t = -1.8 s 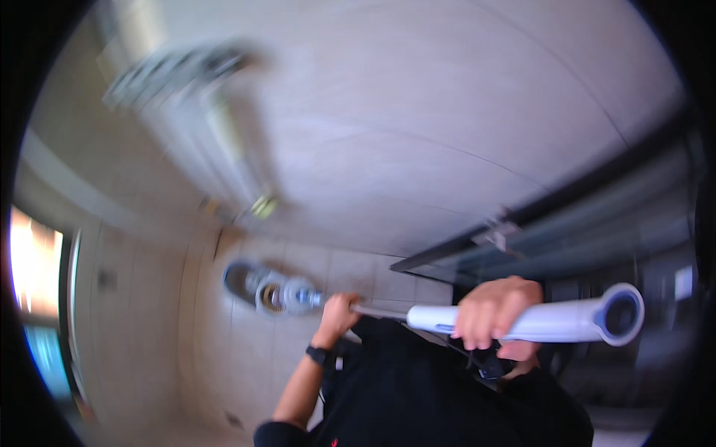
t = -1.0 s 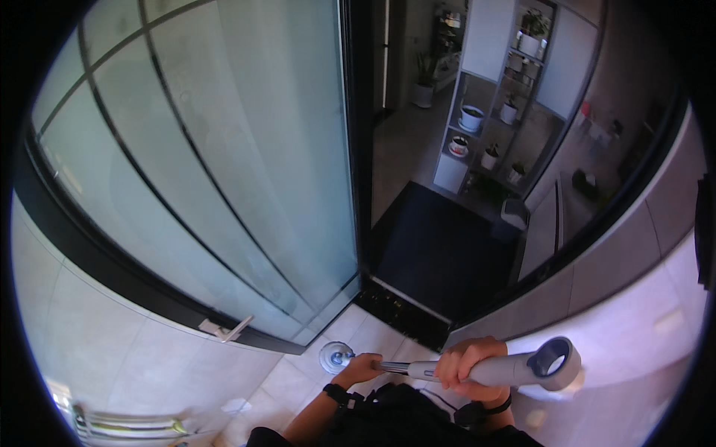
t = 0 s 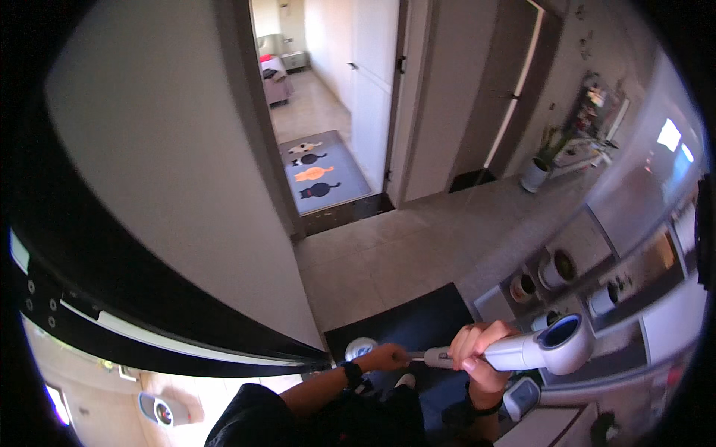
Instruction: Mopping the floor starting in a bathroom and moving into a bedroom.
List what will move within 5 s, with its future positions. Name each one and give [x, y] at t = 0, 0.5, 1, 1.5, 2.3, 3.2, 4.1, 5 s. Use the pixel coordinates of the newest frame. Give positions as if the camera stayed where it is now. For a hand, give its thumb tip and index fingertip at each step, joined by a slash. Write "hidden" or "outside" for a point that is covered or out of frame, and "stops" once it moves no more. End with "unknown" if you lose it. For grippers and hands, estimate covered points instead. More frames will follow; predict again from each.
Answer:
spin mop with white handle: [415, 356] [403, 194] [368, 102] [324, 70] [319, 29] [332, 91] [311, 70] [302, 60]
left hand: [406, 364]/[402, 360] [404, 234]/[399, 237] [376, 122]/[369, 119] [339, 84]/[332, 82] [326, 32]/[324, 28] [337, 88]/[338, 89] [316, 71]/[317, 71] [308, 63]/[308, 62]
right hand: [459, 362]/[479, 352] [400, 135]/[409, 125] [365, 74]/[367, 71] [319, 55]/[320, 52] [321, 15]/[322, 14] [337, 71]/[337, 74] [317, 70]/[315, 71] [304, 58]/[305, 59]

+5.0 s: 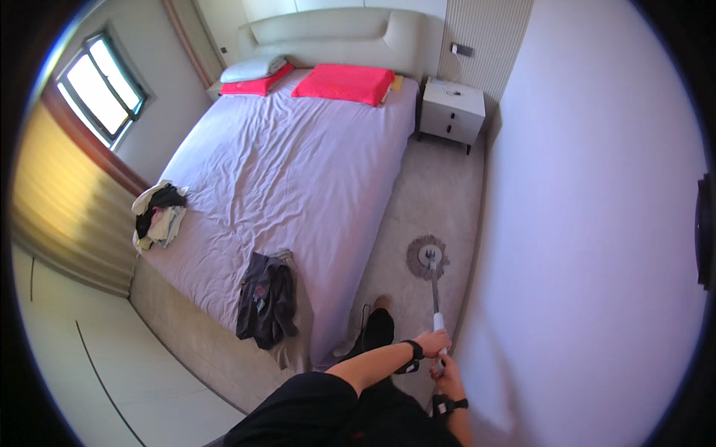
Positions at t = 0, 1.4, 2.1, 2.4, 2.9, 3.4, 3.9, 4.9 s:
spin mop with white handle: [437, 311] [455, 157] [447, 199] [439, 232] [453, 158] [458, 175] [452, 185] [454, 197]
left hand: [440, 352]/[446, 346] [455, 176]/[459, 176] [446, 219]/[447, 220] [446, 248]/[446, 250] [450, 176]/[452, 177] [451, 196]/[454, 196] [454, 204]/[456, 205] [451, 224]/[456, 223]
right hand: [430, 365]/[431, 361] [459, 180]/[456, 184] [443, 237]/[440, 249] [434, 280]/[431, 289] [446, 190]/[442, 200] [452, 211]/[449, 220] [452, 228]/[452, 235] [461, 252]/[457, 259]

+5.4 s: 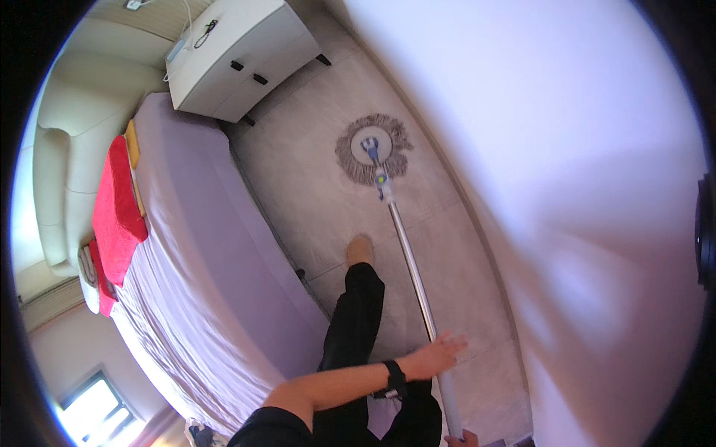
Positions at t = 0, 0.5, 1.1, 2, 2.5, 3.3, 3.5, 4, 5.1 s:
spin mop with white handle: [421, 296] [381, 151] [429, 281] [386, 229] [445, 324] [480, 413] [456, 340] [461, 312] [438, 371]
left hand: [441, 364]/[449, 360] [405, 207]/[413, 200] [451, 335]/[451, 330] [408, 272]/[409, 270] [459, 355]/[459, 352] outside [477, 377]/[475, 376] [471, 330]/[473, 314] [460, 393]/[459, 392]
right hand: [450, 440]/[452, 440] [418, 308]/[422, 319] [455, 422]/[457, 427] [417, 386]/[424, 390] [470, 444]/[472, 445] outside outside [490, 405]/[485, 410] outside

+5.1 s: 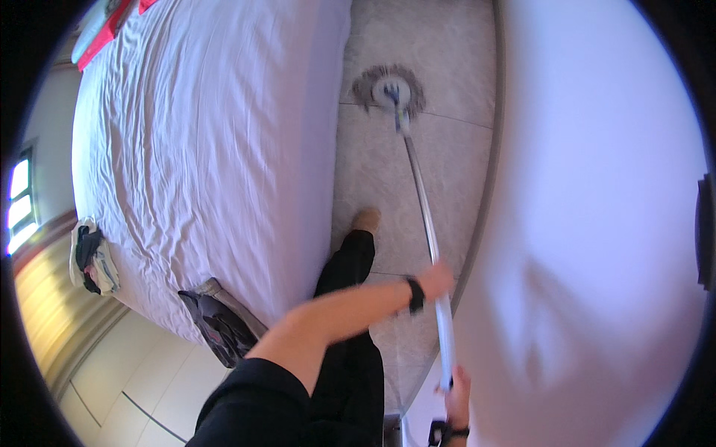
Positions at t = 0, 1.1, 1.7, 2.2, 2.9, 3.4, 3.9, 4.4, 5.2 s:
spin mop with white handle: [432, 239] [426, 346] [441, 370] [387, 236] [388, 375] [374, 388] [354, 272] [386, 364] [376, 426]
left hand: [437, 282]/[434, 281] [436, 376]/[436, 374] [447, 411]/[447, 410] [405, 272]/[409, 265] [394, 395]/[396, 392] [374, 416]/[372, 415] [347, 285]/[361, 266] [382, 382]/[390, 377] outside
right hand: [452, 366]/[443, 371] [450, 424]/[445, 432] outside [426, 354]/[428, 347] [406, 446]/[399, 446] outside [347, 349]/[352, 342] [387, 423]/[385, 420] outside

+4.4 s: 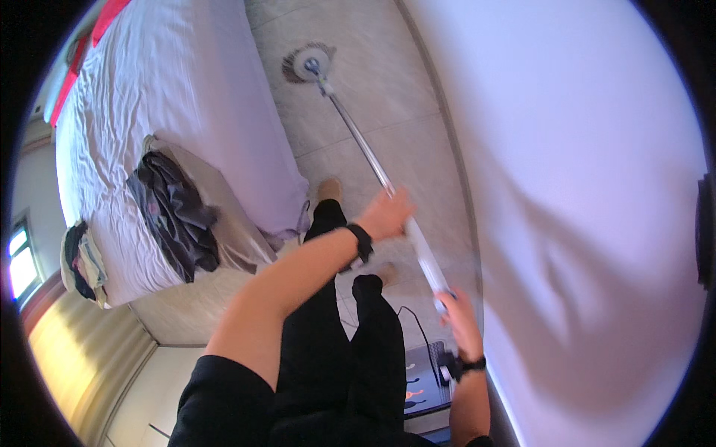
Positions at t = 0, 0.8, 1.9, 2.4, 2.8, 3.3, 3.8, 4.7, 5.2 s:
spin mop with white handle: [381, 177] [448, 357] [400, 61] [459, 348] [447, 345] [283, 67] [328, 138] [425, 330] [263, 337]
left hand: [402, 230]/[408, 212] [453, 403]/[453, 402] [402, 108]/[412, 93] [466, 396]/[468, 394] [464, 403]/[464, 402] [299, 109]/[306, 97] [367, 190]/[370, 183] [464, 337]/[466, 331] [307, 331]/[307, 325]
right hand: [438, 294]/[437, 297] outside [428, 137]/[423, 151] [487, 430]/[485, 427] [468, 443]/[471, 442] [299, 138]/[301, 149] [393, 228]/[388, 235] [521, 371]/[519, 368] [307, 379]/[318, 381]

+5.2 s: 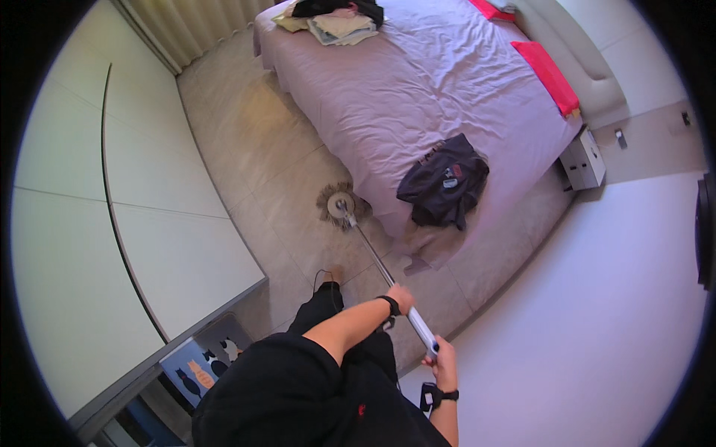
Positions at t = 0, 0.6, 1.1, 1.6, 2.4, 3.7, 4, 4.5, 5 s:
spin mop with white handle: [388, 278] [347, 156] [277, 124] [190, 51] [285, 119] [209, 8] [204, 13] outside outside
left hand: [403, 308]/[403, 305] [375, 183]/[371, 172] [298, 120]/[295, 120] [228, 23]/[223, 11] [316, 126]/[320, 125] [197, 13]/[194, 11] [178, 12]/[175, 14] outside outside
right hand: [439, 334]/[432, 340] [383, 196]/[376, 170] [271, 121]/[269, 114] outside [330, 103]/[333, 102] [196, 23]/[201, 26] [181, 27]/[183, 34] outside/[196, 3] outside

